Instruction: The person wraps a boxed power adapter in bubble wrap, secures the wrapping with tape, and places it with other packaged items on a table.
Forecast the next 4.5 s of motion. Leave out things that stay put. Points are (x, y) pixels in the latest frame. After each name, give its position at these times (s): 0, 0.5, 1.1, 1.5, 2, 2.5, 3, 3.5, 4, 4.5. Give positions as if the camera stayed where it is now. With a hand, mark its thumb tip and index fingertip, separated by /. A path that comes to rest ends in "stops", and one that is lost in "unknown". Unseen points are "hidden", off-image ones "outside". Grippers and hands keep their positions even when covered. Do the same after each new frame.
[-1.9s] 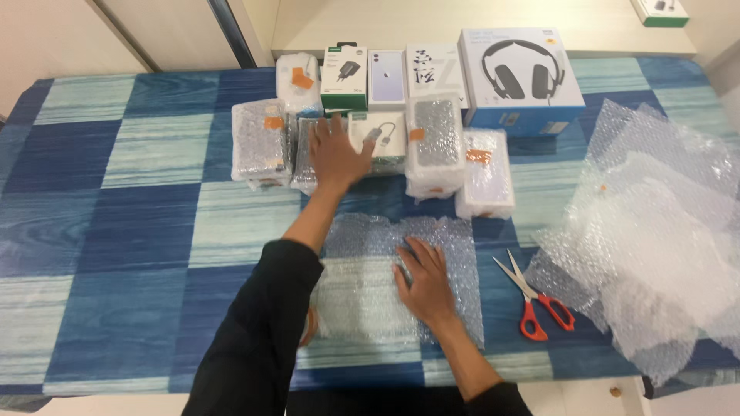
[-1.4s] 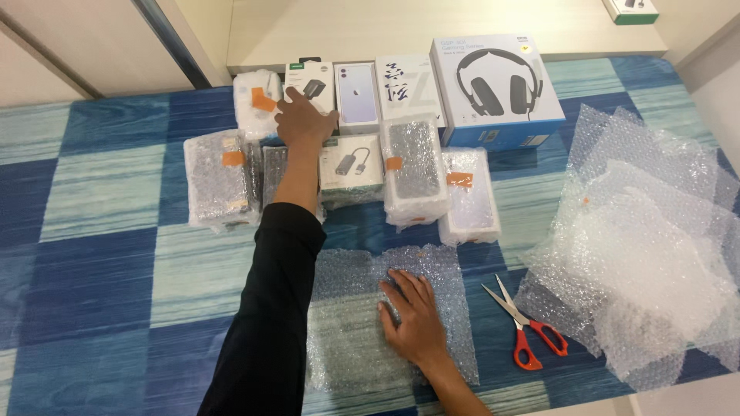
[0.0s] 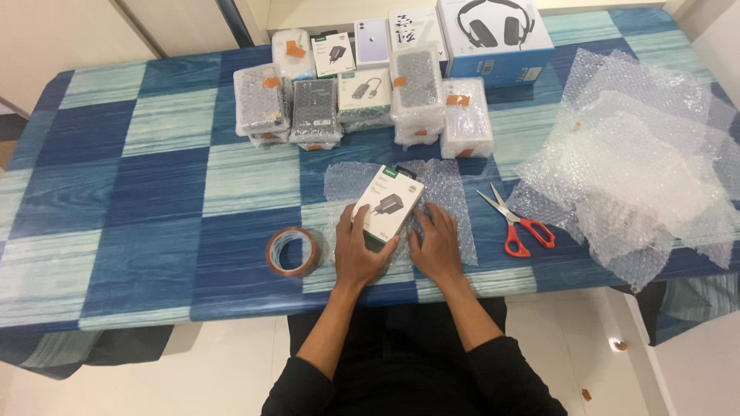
white and green power adapter box: (387, 203) (393, 227) (386, 236) (384, 229) (378, 199) (415, 225) (398, 227) (391, 227) (361, 237) (384, 230)
single bubble wrap sheet: (399, 217) (403, 228) (408, 243) (403, 241) stops
black striped cloth: hidden hidden hidden hidden hidden hidden hidden hidden (586, 249) (384, 271)
left hand: (397, 239)/(367, 204) (385, 266)/(360, 212) (374, 272)/(360, 217) (369, 267)/(361, 213) (380, 241)/(349, 205) (401, 256)/(387, 225) (384, 246)/(376, 218) (385, 250)/(378, 225) (349, 254)/(365, 226) (355, 232)/(395, 225)
right hand: (410, 232)/(414, 212) (411, 256)/(419, 236) (383, 186)/(384, 178) (369, 176)/(363, 161) (449, 191)/(452, 183) (420, 231)/(423, 213) (535, 240)/(536, 241) (585, 231)/(594, 237) (617, 237)/(609, 237) (370, 312)/(362, 272)

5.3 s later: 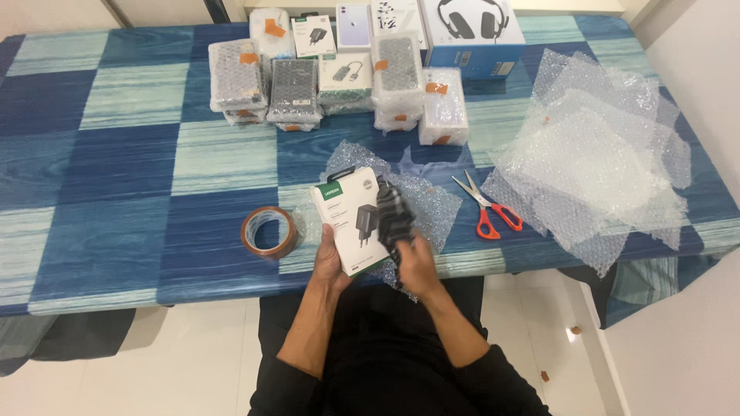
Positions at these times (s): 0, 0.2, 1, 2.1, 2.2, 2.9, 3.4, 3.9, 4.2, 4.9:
white and green power adapter box: (356, 220) (368, 222) (374, 223) (376, 220) (376, 219) (378, 220) (372, 221) (376, 223) (380, 225) (366, 219)
black striped cloth: (394, 217) (414, 217) (419, 222) (424, 221) (424, 220) (414, 215) (403, 216) (406, 216) (410, 216) (394, 238)
left hand: (324, 218)/(357, 203) (339, 215)/(367, 209) (348, 215)/(360, 211) (349, 217)/(340, 223) (349, 217)/(342, 224) (368, 225)/(358, 201) (351, 220)/(354, 196) (373, 232)/(360, 196) (377, 237)/(362, 197) (363, 228)/(348, 188)
right hand: (386, 244)/(375, 238) (415, 215)/(400, 215) (430, 217)/(409, 217) (438, 219)/(419, 213) (436, 220)/(416, 214) (420, 214)/(397, 208) (411, 218)/(395, 215) (411, 221)/(394, 218) (413, 218)/(394, 216) (387, 229)/(377, 238)

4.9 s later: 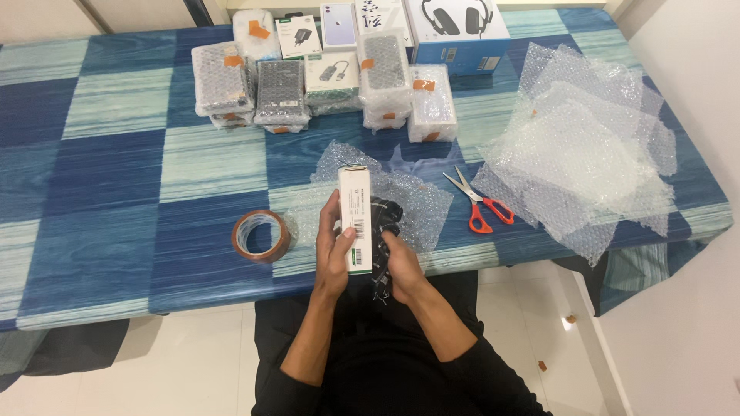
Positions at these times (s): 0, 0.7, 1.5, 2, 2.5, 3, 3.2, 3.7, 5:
white and green power adapter box: (356, 220) (360, 219) (380, 230) (384, 226) (383, 226) stops
black striped cloth: (385, 237) (387, 246) (393, 264) (395, 262) (397, 261) (400, 257) stops
left hand: (353, 229)/(337, 189) (358, 231)/(341, 191) (373, 249)/(370, 211) (382, 270)/(375, 209) (378, 269)/(374, 210) (373, 268)/(372, 211) stops
right hand: (378, 228)/(368, 237) (385, 239)/(381, 245) (383, 224)/(378, 234) (401, 233)/(384, 233) (400, 231)/(389, 234) (411, 224)/(401, 230) (415, 227)/(396, 228) (418, 228)/(397, 229) (421, 229)/(398, 227)

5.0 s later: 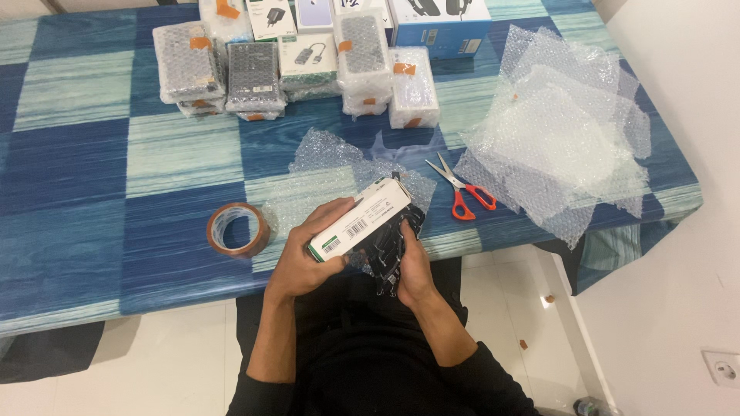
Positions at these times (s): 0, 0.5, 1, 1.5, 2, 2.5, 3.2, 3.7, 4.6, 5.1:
black striped cloth: (386, 244) (386, 244) (386, 244) (386, 244) (386, 244) (386, 244) (411, 223) (406, 217) (331, 270) (389, 220)
left hand: (353, 258)/(350, 201) (352, 258)/(351, 201) (352, 258)/(351, 201) (351, 258)/(349, 201) (351, 258)/(349, 201) (353, 256)/(349, 201) (348, 255)/(344, 200) (351, 255)/(349, 200) (342, 197)/(339, 195) (339, 247)/(347, 198)
right hand: (404, 218)/(381, 217) (400, 216)/(383, 219) (394, 210)/(389, 221) (393, 211)/(388, 221) (398, 215)/(382, 219) (392, 209)/(388, 222) (423, 221)/(406, 216) (404, 237)/(412, 204) (357, 295)/(319, 265) (402, 250)/(391, 204)

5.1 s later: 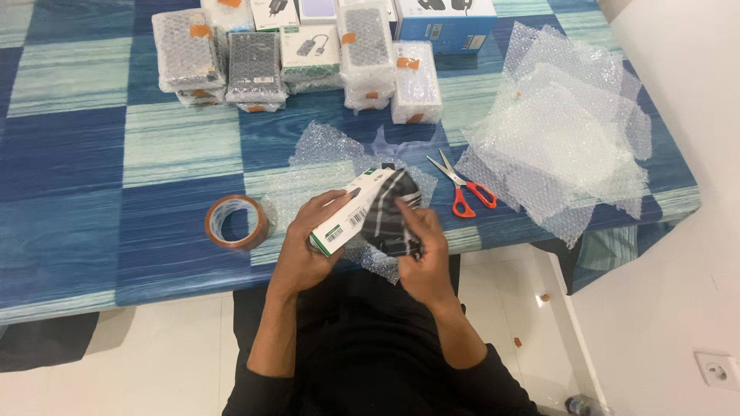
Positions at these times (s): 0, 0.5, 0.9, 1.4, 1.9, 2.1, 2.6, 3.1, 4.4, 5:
white and green power adapter box: (350, 214) (357, 212) (359, 214) (360, 215) (355, 209) (346, 203) (364, 202) (378, 198) (364, 189) (358, 191)
black striped cloth: (393, 215) (417, 214) (419, 216) (417, 218) (418, 217) (417, 219) (415, 224) (422, 218) (424, 177) (417, 180)
left hand: (343, 241)/(352, 191) (345, 242)/(353, 194) (344, 245)/(353, 196) (346, 247)/(353, 200) (348, 246)/(347, 200) (336, 231)/(336, 209) (354, 225)/(330, 188) (331, 217)/(350, 200) (330, 226)/(349, 196) (326, 220)/(346, 195)
right hand: (405, 245)/(395, 199) (405, 237)/(406, 224) (411, 235)/(411, 223) (409, 238)/(413, 229) (410, 231)/(413, 224) (411, 229)/(416, 224) (416, 225)/(409, 228) (423, 220)/(417, 221) (417, 183)/(414, 192) (409, 189)/(406, 200)

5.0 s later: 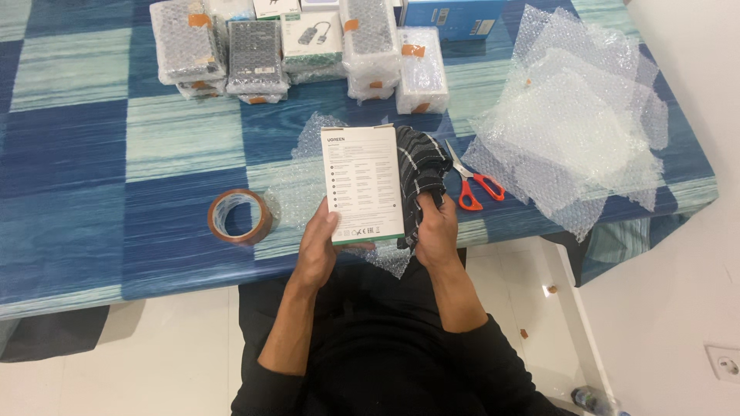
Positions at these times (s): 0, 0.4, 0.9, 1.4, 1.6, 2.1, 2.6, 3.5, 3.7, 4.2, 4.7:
white and green power adapter box: (363, 185) (362, 186) (359, 184) (360, 185) (364, 186) (359, 180) (342, 177) (343, 184) (339, 186) (344, 186) (337, 188)
single bubble wrap sheet: (353, 192) (353, 192) (353, 192) (353, 192) (353, 192) (353, 192) (353, 192) (353, 192) (356, 194) (355, 195) (369, 204)
black striped cloth: (423, 173) (444, 176) (540, 161) (528, 166) stops
left hand: (330, 215)/(351, 189) (334, 218)/(350, 186) (333, 217)/(345, 183) (331, 216)/(343, 185) (336, 217)/(348, 187) (351, 219)/(334, 180) (330, 214)/(339, 183) (335, 220)/(298, 166) (336, 221)/(298, 167) (336, 226)/(298, 171) (341, 223)/(301, 172)
right hand: (415, 183)/(412, 195) (431, 181)/(422, 187) (518, 177)/(532, 171) (478, 184)/(506, 165) (435, 192)/(443, 167) (408, 198)/(404, 179) (371, 192)/(384, 173) (331, 120)/(334, 102) (321, 130)/(324, 108) (323, 126)/(319, 124) (341, 173)/(333, 170)

